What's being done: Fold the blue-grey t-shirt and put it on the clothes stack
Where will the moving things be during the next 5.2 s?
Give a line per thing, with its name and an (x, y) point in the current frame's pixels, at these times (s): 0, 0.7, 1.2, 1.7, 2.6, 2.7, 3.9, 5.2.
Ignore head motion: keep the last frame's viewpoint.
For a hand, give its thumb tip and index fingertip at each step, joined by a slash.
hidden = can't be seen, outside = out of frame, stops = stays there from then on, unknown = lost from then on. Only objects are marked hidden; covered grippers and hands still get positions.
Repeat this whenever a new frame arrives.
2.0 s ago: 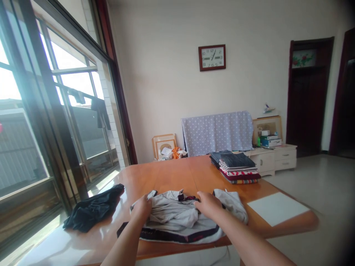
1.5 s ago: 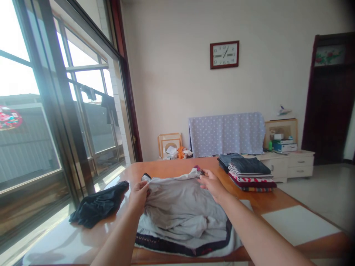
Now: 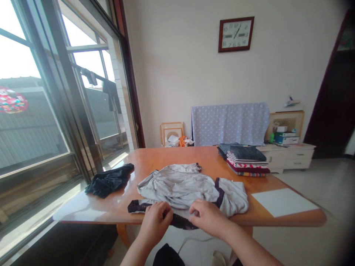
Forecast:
dark purple patterned garment with grey lining: (186, 192) (187, 191) (187, 191) (187, 192) (191, 191) (191, 190) (195, 194) (198, 201)
left hand: (171, 212)/(170, 219) (174, 222)/(177, 212) (176, 216)/(175, 215) (174, 218)/(172, 200) (196, 215)/(193, 201) (195, 216)/(195, 200) (143, 190)/(142, 184) (158, 169)/(157, 168)

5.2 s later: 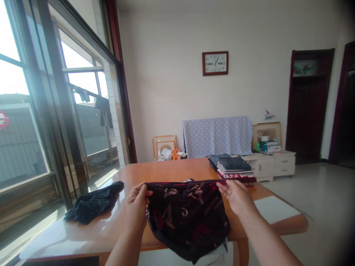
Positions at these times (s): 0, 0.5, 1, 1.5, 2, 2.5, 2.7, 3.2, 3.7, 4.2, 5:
left hand: (148, 186)/(147, 185) (128, 186)/(127, 185) (148, 198)/(143, 193) (180, 205)/(182, 202) (144, 191)/(144, 189) (132, 202)/(130, 199) (139, 199)/(134, 197) (176, 204)/(176, 203) (153, 185)/(155, 188) (152, 184)/(154, 187) (183, 199)/(184, 205)
right hand: (225, 180)/(228, 183) (242, 181)/(246, 179) unknown

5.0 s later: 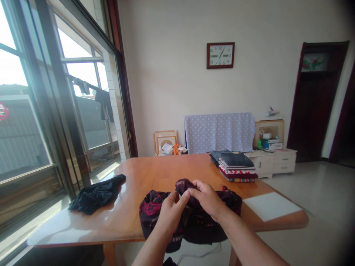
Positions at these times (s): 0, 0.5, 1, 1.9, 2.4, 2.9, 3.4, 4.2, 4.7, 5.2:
dark purple patterned garment with grey lining: (190, 214) (189, 212) (188, 212) (191, 208) (190, 212) (192, 205) (197, 204) (192, 203) (192, 204) (191, 206)
left hand: (187, 193)/(187, 199) (170, 191)/(177, 186) (162, 189)/(166, 184) (177, 197)/(170, 186) (188, 238)/(185, 220) (144, 185)/(141, 182) (159, 195)/(152, 187) (167, 177)/(166, 175) (190, 206)/(189, 206) (185, 207)/(182, 202)
right hand: (188, 190)/(188, 192) (191, 197)/(189, 192) (205, 212)/(206, 214) (220, 178)/(220, 179) (207, 219)/(201, 205) (236, 175)/(237, 172) (244, 188)/(251, 182) (209, 205)/(203, 203) (202, 209)/(200, 212) (200, 204)/(199, 203)

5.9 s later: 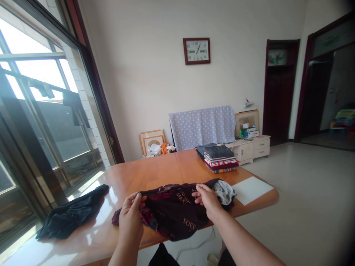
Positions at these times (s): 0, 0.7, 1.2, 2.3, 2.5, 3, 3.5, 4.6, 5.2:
left hand: (143, 194)/(140, 195) (145, 220)/(144, 230) (155, 221)/(153, 221) (145, 212)/(145, 212) (144, 211)/(146, 207) (150, 208)/(152, 208) (149, 206)/(152, 203) (182, 219)/(178, 209) (161, 217)/(162, 214)
right hand: (197, 185)/(196, 187) (194, 190)/(192, 195) (182, 208)/(180, 204) (186, 195)/(184, 191) (184, 197)/(186, 190) (163, 227)/(159, 227) (168, 213)/(165, 212) (178, 205)/(177, 200) (185, 206)/(182, 201)

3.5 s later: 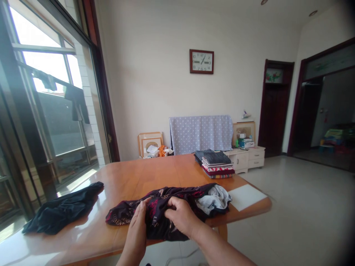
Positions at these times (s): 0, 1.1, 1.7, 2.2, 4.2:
dark purple patterned garment with grey lining: (169, 207) (169, 207) (171, 210) stops
left hand: (149, 203)/(151, 201) (181, 218)/(177, 209) (159, 215)/(161, 212) (161, 216)/(166, 220) (153, 214)/(154, 212)
right hand: (166, 212)/(164, 211) (179, 203)/(177, 198) (183, 207)/(181, 202) (193, 201)/(191, 201) (188, 207)/(186, 209)

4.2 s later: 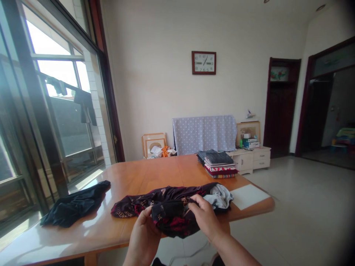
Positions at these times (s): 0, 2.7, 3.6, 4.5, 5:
dark purple patterned garment with grey lining: (174, 208) (170, 206) (169, 205) (165, 205) (168, 206)
right hand: (189, 203)/(187, 205) (213, 186)/(213, 181) (209, 186)/(207, 187) (190, 191)/(190, 196) (198, 183)/(195, 187)

